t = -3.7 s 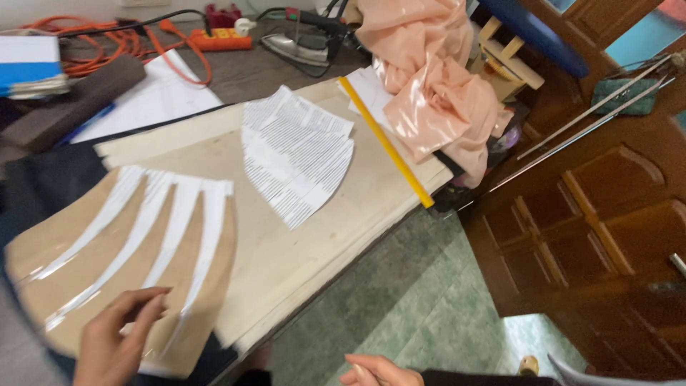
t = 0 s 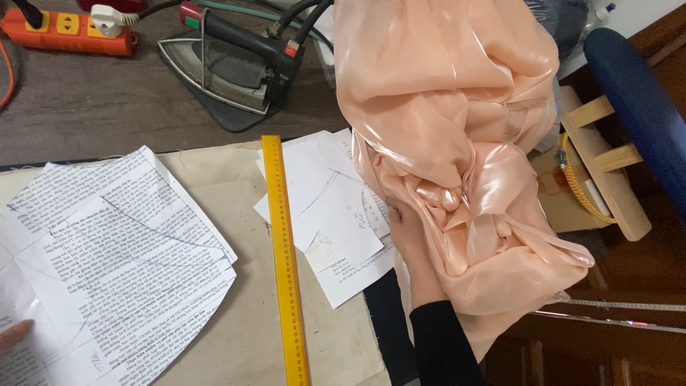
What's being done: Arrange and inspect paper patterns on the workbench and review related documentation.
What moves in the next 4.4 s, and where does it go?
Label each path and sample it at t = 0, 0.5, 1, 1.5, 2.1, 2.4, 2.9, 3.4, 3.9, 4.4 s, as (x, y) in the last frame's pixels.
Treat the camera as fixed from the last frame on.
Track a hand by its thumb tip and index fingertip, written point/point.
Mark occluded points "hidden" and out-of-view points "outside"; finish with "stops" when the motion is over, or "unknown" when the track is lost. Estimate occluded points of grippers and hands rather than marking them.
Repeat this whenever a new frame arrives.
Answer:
yellow ruler: (285, 263) (281, 267) (258, 229) (15, 165) (18, 149) stops
large printed-paper sleeve pattern: (102, 270) (102, 270) (92, 276) (98, 285) (95, 272) (77, 280) (32, 300) outside stops
white bodice pattern piece: (316, 198) (316, 198) (316, 198) (316, 198) (316, 198) (316, 198) (313, 191) (176, 229) (176, 232) (214, 259)
printed text sheet: (345, 273) (345, 273) (345, 273) (345, 273) (345, 273) (341, 274) (322, 265) (173, 366) stops
handwritten measurement sheet: (327, 249) (327, 249) (327, 249) (327, 249) (327, 249) (320, 246) (303, 239) (148, 220) stops
right hand: (390, 210)/(386, 201) (283, 332)/(292, 285) (290, 292)/(292, 252) (73, 162)/(17, 134) (385, 285)/(384, 277) (386, 283)/(381, 271) (368, 259)/(361, 251) (340, 291)/(340, 286) (194, 323)/(210, 318) (288, 295)/(288, 286)

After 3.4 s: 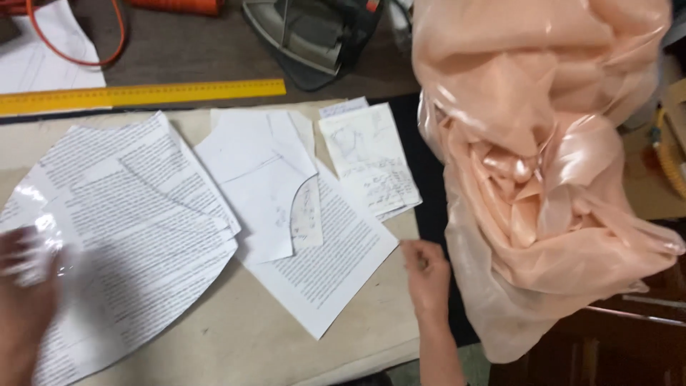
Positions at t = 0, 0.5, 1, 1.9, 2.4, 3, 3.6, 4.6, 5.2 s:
white bodice pattern piece: (255, 177) (254, 180) (284, 207) (308, 230) (308, 231) (311, 230) (381, 171) (225, 172) (204, 175)
handwritten measurement sheet: (305, 209) (305, 209) (305, 209) (305, 209) (305, 209) (305, 209) (305, 209) (294, 199) (316, 215)
left hand: (67, 252)/(36, 237) (243, 256)/(241, 238) (207, 250)/(202, 230) (219, 299)/(209, 267) (215, 293)/(207, 270) (213, 295)/(207, 268) (226, 292)/(215, 263) (200, 180)/(190, 181) (192, 196)/(188, 196)
right hand: (405, 247)/(405, 243) (277, 257)/(287, 257) (360, 242)/(358, 236) (390, 245)/(385, 249) (391, 245)/(383, 248) (393, 245)/(386, 242) (427, 242)/(429, 242) (311, 219)/(313, 218) (361, 224)/(361, 213)

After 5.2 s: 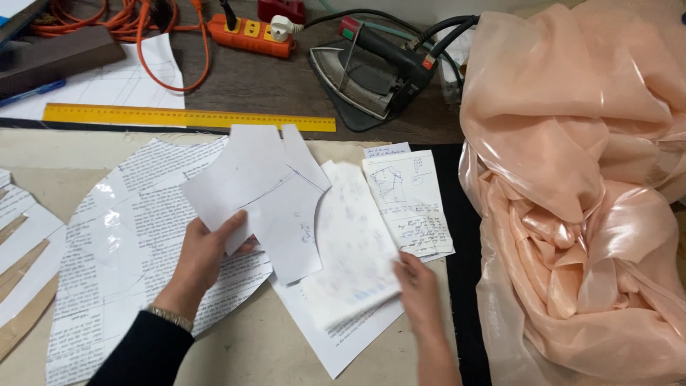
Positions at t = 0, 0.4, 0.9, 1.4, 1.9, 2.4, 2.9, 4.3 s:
white bodice pattern piece: (263, 198) (251, 219) (135, 202) (96, 196) (81, 200) stops
printed text sheet: (334, 341) (334, 341) (334, 341) (334, 341) (334, 341) (358, 248) (313, 222) (287, 226)
handwritten measurement sheet: (348, 247) (349, 293) (343, 297) (380, 250) (347, 257) (365, 314) (307, 286) (318, 271)
folded note with garment sketch: (409, 204) (409, 204) (409, 204) (409, 204) (409, 204) (409, 204) (460, 199) (410, 239)
narrow white slip with blue writing: (387, 150) (387, 150) (387, 150) (387, 150) (387, 150) (387, 150) (411, 196) (399, 172)
left hand: (243, 213)/(238, 212) (229, 248)/(234, 247) (123, 245)/(119, 241) (53, 244)/(56, 253) (274, 321)/(269, 304) (322, 337)/(309, 350) (273, 309)/(266, 302) (274, 298)/(267, 258)
right hand: (393, 263)/(393, 252) (408, 287)/(403, 277) (409, 288)/(404, 279) (441, 287)/(446, 279) (415, 277)/(413, 270) (415, 306)/(413, 303) (428, 241)/(433, 239) (451, 238)/(439, 226)

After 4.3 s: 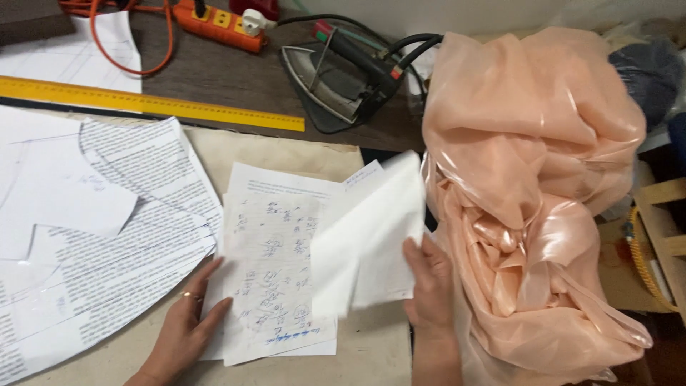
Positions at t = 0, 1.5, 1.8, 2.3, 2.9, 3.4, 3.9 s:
handwritten measurement sheet: (277, 273) (259, 247) (278, 255) (249, 292) stops
folded note with garment sketch: (370, 236) (265, 290) (285, 289) (323, 296) (293, 296) (197, 239) (237, 298)
narrow white slip with blue writing: (362, 177) (300, 243) (309, 246) hidden hidden (309, 291) (309, 289)
left hand: (228, 302)/(222, 259) (248, 316)/(257, 289) (279, 318)/(300, 286) (247, 317)/(241, 262) (254, 300)/(260, 275) (164, 279)/(165, 252) (279, 323)/(261, 266)
right hand: (408, 242)/(398, 230) (245, 321)/(293, 270) (274, 305)/(280, 295) (353, 290)/(337, 303) (334, 295)/(325, 302) (324, 288)/(321, 276) (279, 292)/(266, 268)

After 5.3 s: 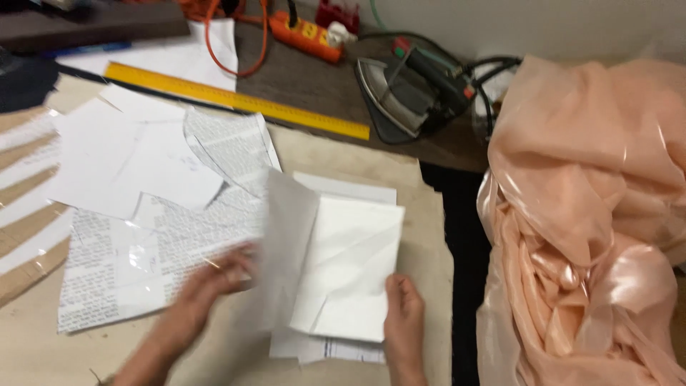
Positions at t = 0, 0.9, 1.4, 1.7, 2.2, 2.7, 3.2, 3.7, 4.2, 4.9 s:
printed text sheet: (343, 191) (343, 191) (343, 191) (343, 191) (343, 191) (339, 252) (342, 263) (246, 291) (199, 311) (204, 293)
handwritten measurement sheet: (303, 348) (303, 348) (303, 348) (293, 264) (325, 272) (375, 272) (379, 267) (362, 264) (358, 260) (352, 267)
folded note with garment sketch: (338, 263) (312, 128) (311, 108) stops
narrow white slip with blue writing: (354, 350) (354, 350) (354, 350) (335, 278) (359, 303) (400, 304) (401, 297) (397, 292) (386, 296) (379, 299)
left hand: (241, 280)/(251, 276) (276, 134)/(266, 105) (292, 271)/(283, 253) (307, 283)/(282, 254) (331, 298)/(307, 248) (297, 273)/(281, 251) (304, 291)/(317, 274) (231, 299)/(234, 275) (213, 300)/(227, 288) (216, 297)/(227, 291)
right hand: (392, 276)/(378, 290) (420, 280)/(410, 280) (385, 295)/(391, 286) (360, 296)/(368, 279) (384, 295)/(395, 281) (415, 300)/(419, 287) (414, 301)/(413, 291) (417, 291)/(417, 294) (411, 293)/(417, 296) (406, 301)/(425, 292)

